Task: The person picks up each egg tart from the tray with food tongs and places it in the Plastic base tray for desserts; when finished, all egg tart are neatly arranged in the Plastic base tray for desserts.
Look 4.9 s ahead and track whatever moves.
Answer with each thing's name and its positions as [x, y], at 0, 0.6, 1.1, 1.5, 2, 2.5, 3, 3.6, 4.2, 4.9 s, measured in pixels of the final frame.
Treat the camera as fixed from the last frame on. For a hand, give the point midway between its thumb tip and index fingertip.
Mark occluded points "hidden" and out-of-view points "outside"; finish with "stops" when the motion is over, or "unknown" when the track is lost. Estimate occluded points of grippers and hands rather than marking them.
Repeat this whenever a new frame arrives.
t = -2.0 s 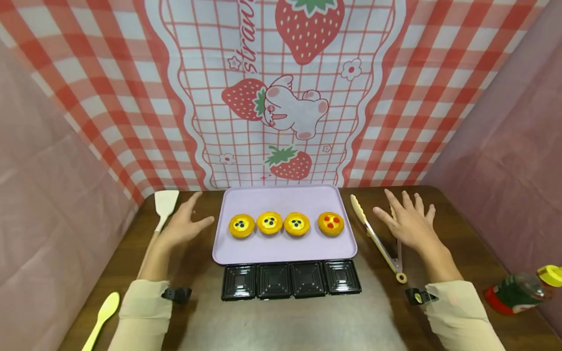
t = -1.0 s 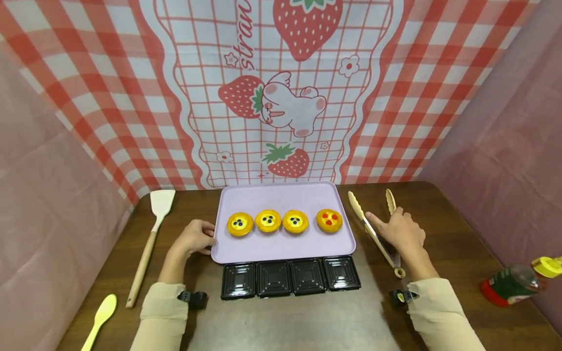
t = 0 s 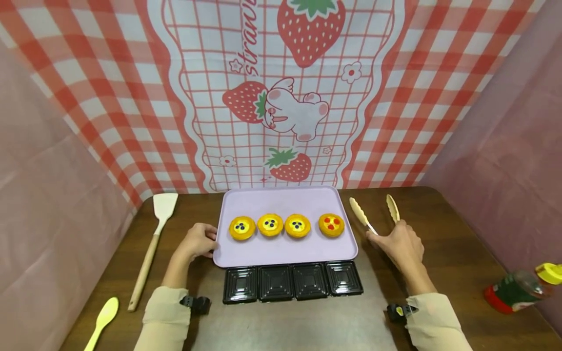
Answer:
food tongs with cream tips: [383, 232] [383, 224] [367, 233] [362, 237] [360, 238] [362, 236] [379, 242] [390, 277] [385, 288] [383, 290]
egg tart with red berries: [331, 225] [331, 225] [331, 225] [331, 225] [332, 223] [331, 221] [342, 226] [347, 258] [345, 271] [345, 274]
right hand: [381, 232] [381, 226] [362, 237] [356, 239] [356, 239] [358, 237] [375, 243] [386, 278] [382, 292] [380, 292]

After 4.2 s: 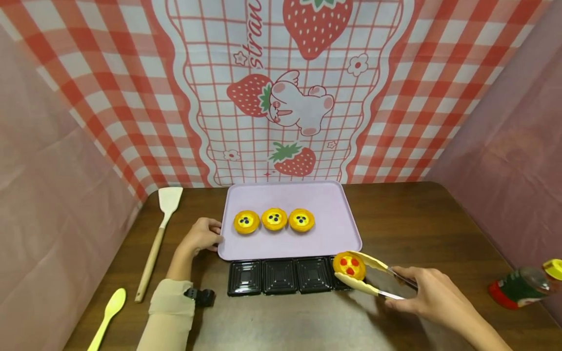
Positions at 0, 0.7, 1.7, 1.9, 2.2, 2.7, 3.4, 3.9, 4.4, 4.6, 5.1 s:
food tongs with cream tips: [390, 284] [387, 285] [376, 251] [366, 238] [347, 222] [337, 224] [331, 223] [332, 224] [344, 223] [349, 229] [359, 257]
egg tart with blueberries: [301, 220] [301, 220] [301, 220] [301, 220] [301, 220] [301, 220] [301, 219] [302, 219] [308, 215] [309, 221] [314, 247]
right hand: [386, 287] [385, 287] [372, 250] [361, 237] [342, 220] [334, 222] [329, 225] [331, 225] [340, 225] [343, 231] [353, 258]

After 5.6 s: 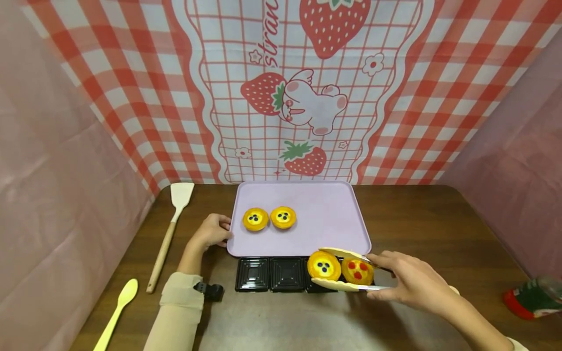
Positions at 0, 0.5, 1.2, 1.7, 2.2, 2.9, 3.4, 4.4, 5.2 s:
food tongs with cream tips: [368, 274] [365, 276] [361, 271] [348, 230] [321, 219] [314, 219] [314, 220] [321, 216] [332, 243]
egg tart with blueberries: [283, 217] [283, 217] [283, 217] [283, 217] [283, 217] [283, 217] [283, 216] [286, 210] [284, 237]
right hand: [364, 276] [360, 280] [359, 271] [345, 229] [318, 219] [311, 221] [311, 222] [318, 218] [326, 242]

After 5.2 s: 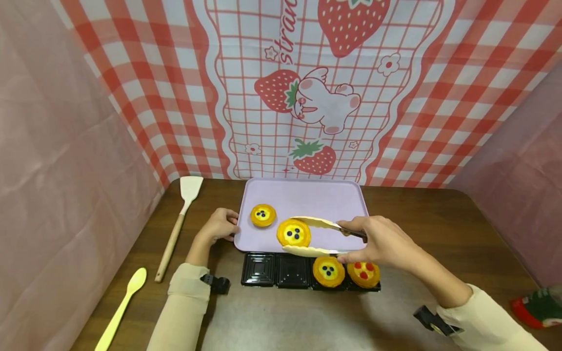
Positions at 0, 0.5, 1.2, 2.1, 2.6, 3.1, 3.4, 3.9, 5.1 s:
food tongs with cream tips: [342, 242] [340, 254] [329, 266] [333, 256] [329, 238] [307, 210] [294, 211] [291, 216] [296, 212]
egg tart with blueberries: [293, 234] [294, 252] [293, 264] stops
right hand: [335, 241] [335, 255] [329, 266] [329, 257] [324, 239] [303, 212] [293, 211] [289, 216] [294, 213]

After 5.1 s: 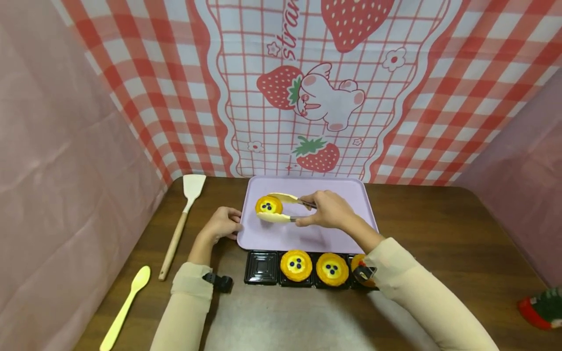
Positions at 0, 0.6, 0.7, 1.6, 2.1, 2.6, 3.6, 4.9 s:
food tongs with cream tips: [299, 211] [302, 223] [303, 226] [298, 254] [295, 260] [294, 259] [366, 222] hidden
egg tart with blueberries: [269, 207] [266, 220] [265, 224] [261, 256] [260, 262] stops
right hand: [297, 212] [300, 224] [300, 227] [296, 254] [292, 260] [291, 260] [364, 223] unknown

